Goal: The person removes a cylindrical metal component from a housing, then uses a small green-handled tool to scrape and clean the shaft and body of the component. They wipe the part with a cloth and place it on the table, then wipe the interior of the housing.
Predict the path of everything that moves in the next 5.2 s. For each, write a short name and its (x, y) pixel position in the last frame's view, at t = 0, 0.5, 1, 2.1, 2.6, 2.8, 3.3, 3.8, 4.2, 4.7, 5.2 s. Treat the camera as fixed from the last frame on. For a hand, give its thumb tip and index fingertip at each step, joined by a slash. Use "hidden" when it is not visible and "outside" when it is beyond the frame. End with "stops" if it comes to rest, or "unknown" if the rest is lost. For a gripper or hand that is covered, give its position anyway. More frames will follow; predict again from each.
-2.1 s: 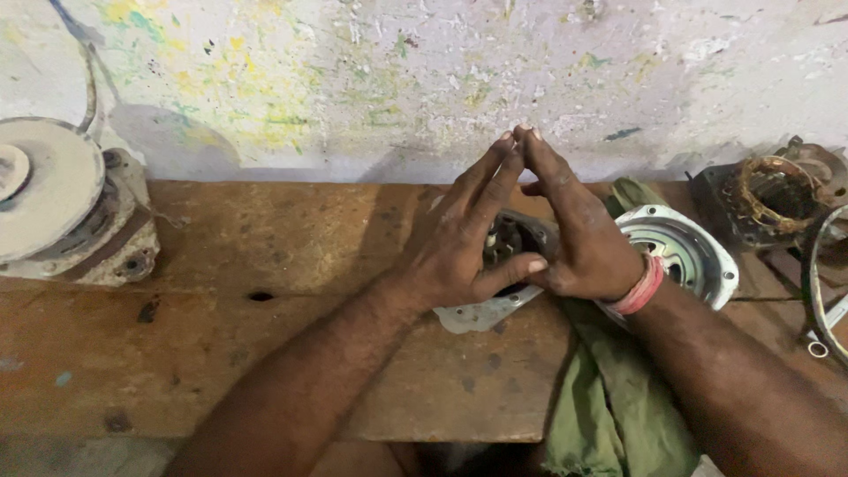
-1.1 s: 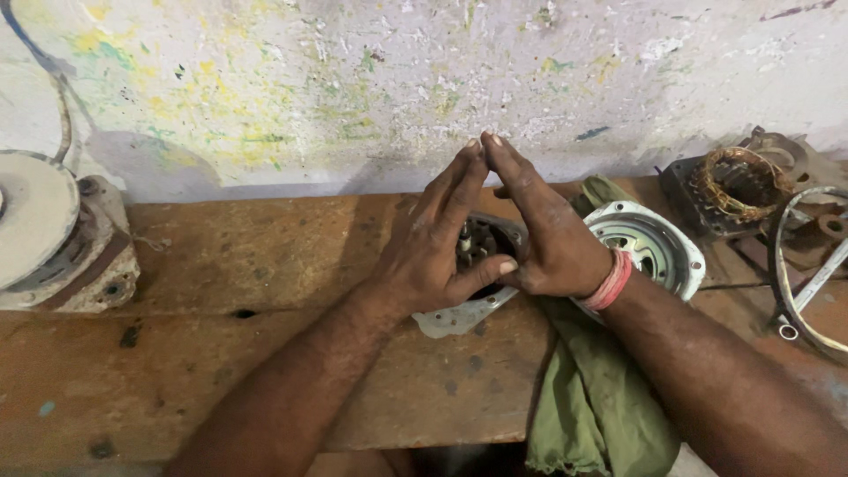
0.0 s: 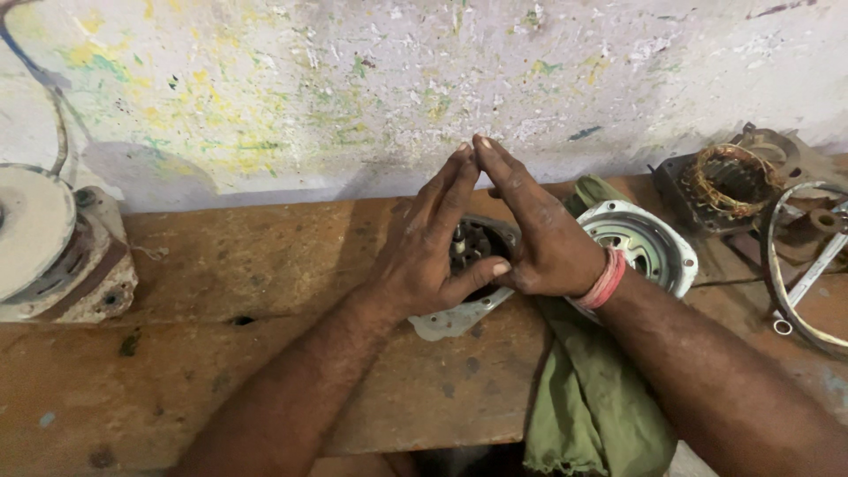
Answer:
triangular metal motor housing: (462, 289) (462, 289) (462, 289) (448, 278) (437, 275) (439, 276) (436, 277) stops
cylindrical metal rotor with shaft: (466, 248) (466, 248) (466, 248) (448, 262) (456, 264) (460, 268) (456, 267) (457, 268) (456, 266) (456, 266) (449, 259)
round silver motor end cover: (637, 253) (637, 253) (622, 269) (581, 196) stops
left hand: (504, 268)/(469, 159) (497, 263)/(471, 158) (427, 208)/(419, 188) (429, 227)/(422, 191) (434, 217)/(434, 199) (436, 218)/(434, 200) (436, 217)/(434, 201) (438, 217)/(438, 202) (437, 218)/(435, 200) (437, 219)/(435, 203) (426, 220)/(409, 199)
right hand: (478, 259)/(483, 144) (479, 261)/(492, 140) (597, 226)/(600, 199) (622, 118)/(641, 99) (449, 317)/(447, 210) (450, 308)/(438, 226) (457, 304)/(439, 233) (460, 305)/(437, 238) (461, 303)/(445, 238) (465, 303)/(452, 224) (447, 305)/(440, 223)

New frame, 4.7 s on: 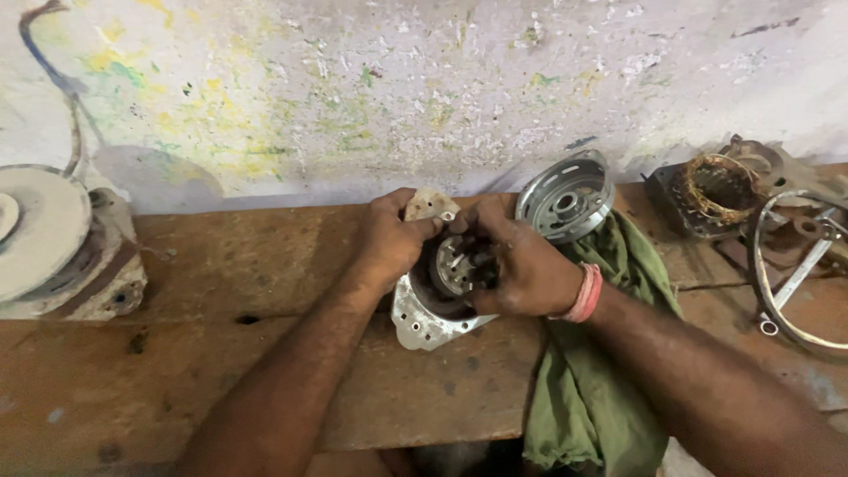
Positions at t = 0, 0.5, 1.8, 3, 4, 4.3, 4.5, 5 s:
triangular metal motor housing: (435, 277) (432, 278) (438, 270) (332, 258) stops
cylindrical metal rotor with shaft: (458, 265) (451, 259) (495, 219) (470, 261) (477, 292) (477, 289) (479, 288) (486, 290)
left hand: (438, 222)/(436, 207) (427, 223)/(411, 203) (434, 218)/(432, 196) (317, 194)/(284, 159) (467, 285)/(474, 262) (475, 284)/(469, 265) (473, 283)/(472, 265) (506, 301)/(477, 282)
right hand: (466, 303)/(453, 226) (448, 305)/(442, 226) (507, 206)/(481, 201) (456, 275)/(462, 235) (585, 177)/(611, 149) (633, 153)/(639, 163) (690, 226)/(694, 231) (725, 271)/(733, 250)

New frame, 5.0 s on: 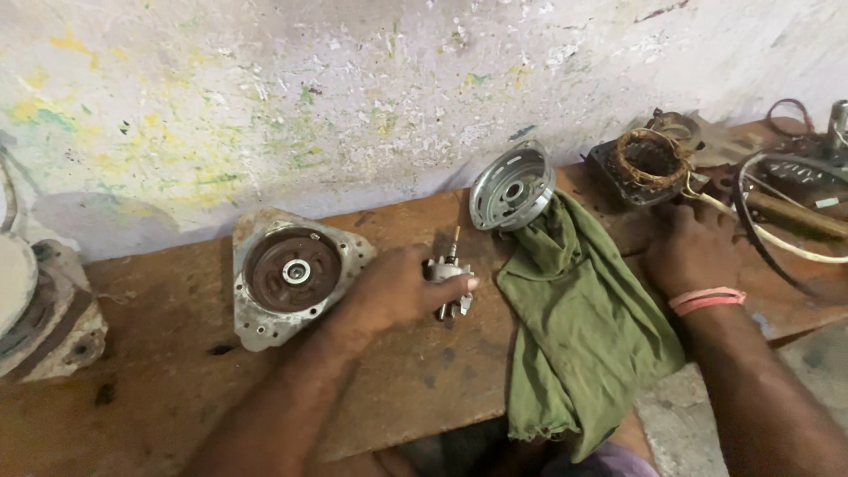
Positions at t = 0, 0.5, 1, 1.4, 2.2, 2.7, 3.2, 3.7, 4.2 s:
cylindrical metal rotor with shaft: (452, 281) (431, 273) (429, 293) (430, 299) (419, 294) stops
small green scraping tool: hidden hidden hidden (691, 249) (444, 243) (453, 242) (451, 246) (433, 268) (431, 269)
left hand: (471, 288)/(444, 276) (451, 299)/(419, 237) (449, 321)/(419, 258) (447, 323)/(430, 261) (442, 320)/(419, 268) (444, 320)/(413, 267) (439, 318)/(406, 277) (445, 329)/(416, 272) (438, 325)/(411, 281)
right hand: (661, 234)/(665, 215) (682, 236)/(683, 228) (633, 258)/(645, 225) (651, 240)/(657, 222) (446, 247)/(434, 230) (442, 254)/(457, 233) (458, 257)/(443, 230) (441, 271)/(428, 256) (443, 279)/(428, 262)

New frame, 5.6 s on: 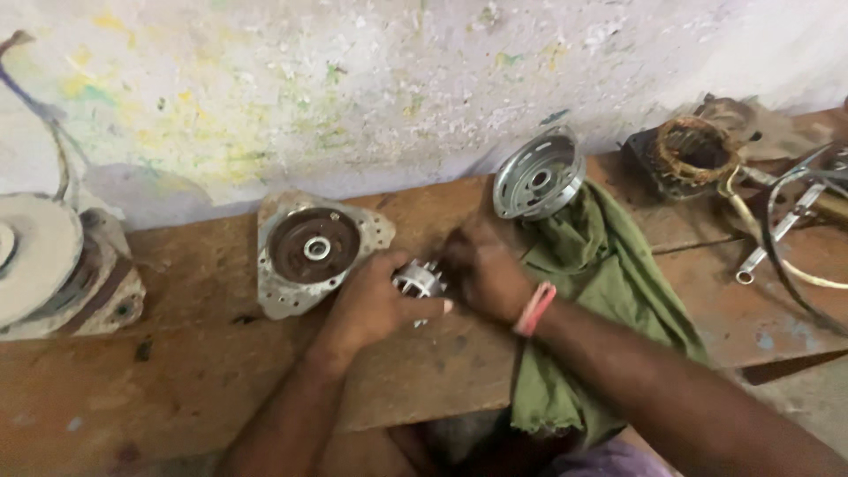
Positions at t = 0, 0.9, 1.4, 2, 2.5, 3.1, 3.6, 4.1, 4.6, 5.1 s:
left hand: (445, 311)/(422, 280) (448, 301)/(430, 283) (449, 299)/(427, 286) (444, 296)/(429, 286) (442, 297)/(425, 286) (452, 303)/(428, 287) (448, 298)/(426, 286) (445, 300)/(423, 244) (442, 324)/(438, 254) (437, 319)/(428, 258)

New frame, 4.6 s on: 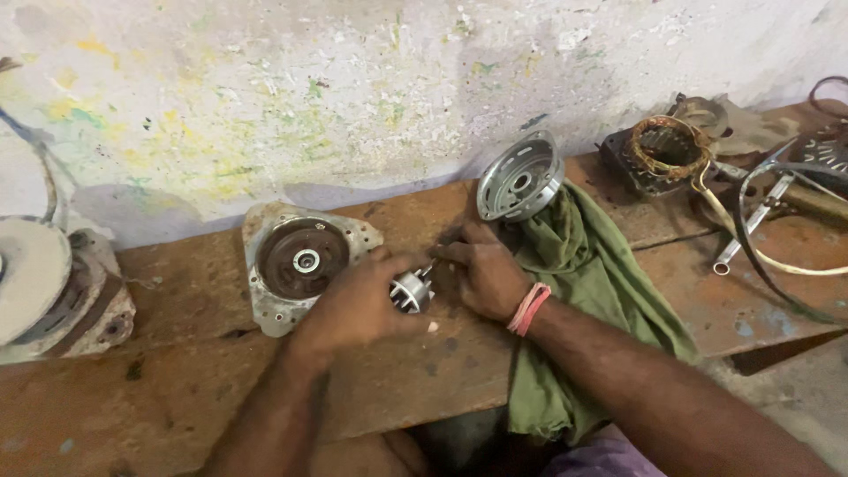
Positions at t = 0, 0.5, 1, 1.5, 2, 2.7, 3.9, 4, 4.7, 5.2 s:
small green scraping tool: (441, 258) (437, 266) (435, 273) (435, 275) (434, 273) (433, 278) (439, 272) (439, 261) stops
left hand: (429, 328)/(424, 259) (425, 323)/(414, 264) (431, 317)/(414, 292) (430, 316)/(414, 291) (429, 315)/(411, 292) (431, 312)/(409, 293) (432, 308)/(421, 297) (431, 306)/(423, 291) (423, 299)/(416, 293) (424, 296)/(423, 286)
right hand: (451, 268)/(435, 252) (444, 276)/(432, 259) stops

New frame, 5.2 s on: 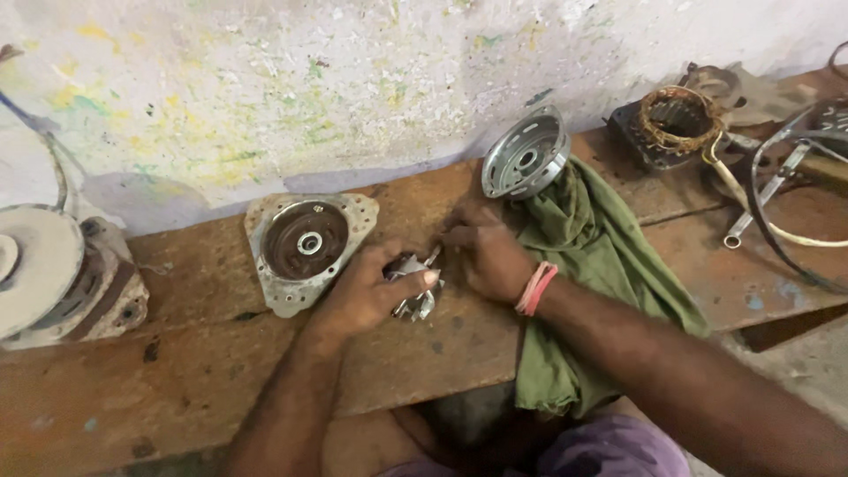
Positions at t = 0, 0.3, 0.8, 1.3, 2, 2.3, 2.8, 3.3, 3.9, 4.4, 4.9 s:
left hand: (430, 280)/(428, 270) (430, 278)/(430, 275) (429, 279)/(425, 275) (421, 272)/(427, 277) (430, 310)/(430, 275) (435, 298)/(431, 273) (431, 295)/(431, 273) (432, 270)/(429, 270) (425, 268)/(427, 271) (430, 271)/(427, 275) (422, 275)/(426, 273)
right hand: (450, 266)/(438, 252) (455, 262)/(440, 250) (452, 262)/(432, 252) (454, 264)/(435, 251) (453, 263)/(441, 248) (453, 262)/(439, 247) (455, 260)/(449, 250) (456, 253)/(446, 232) (454, 266)/(438, 249) stops

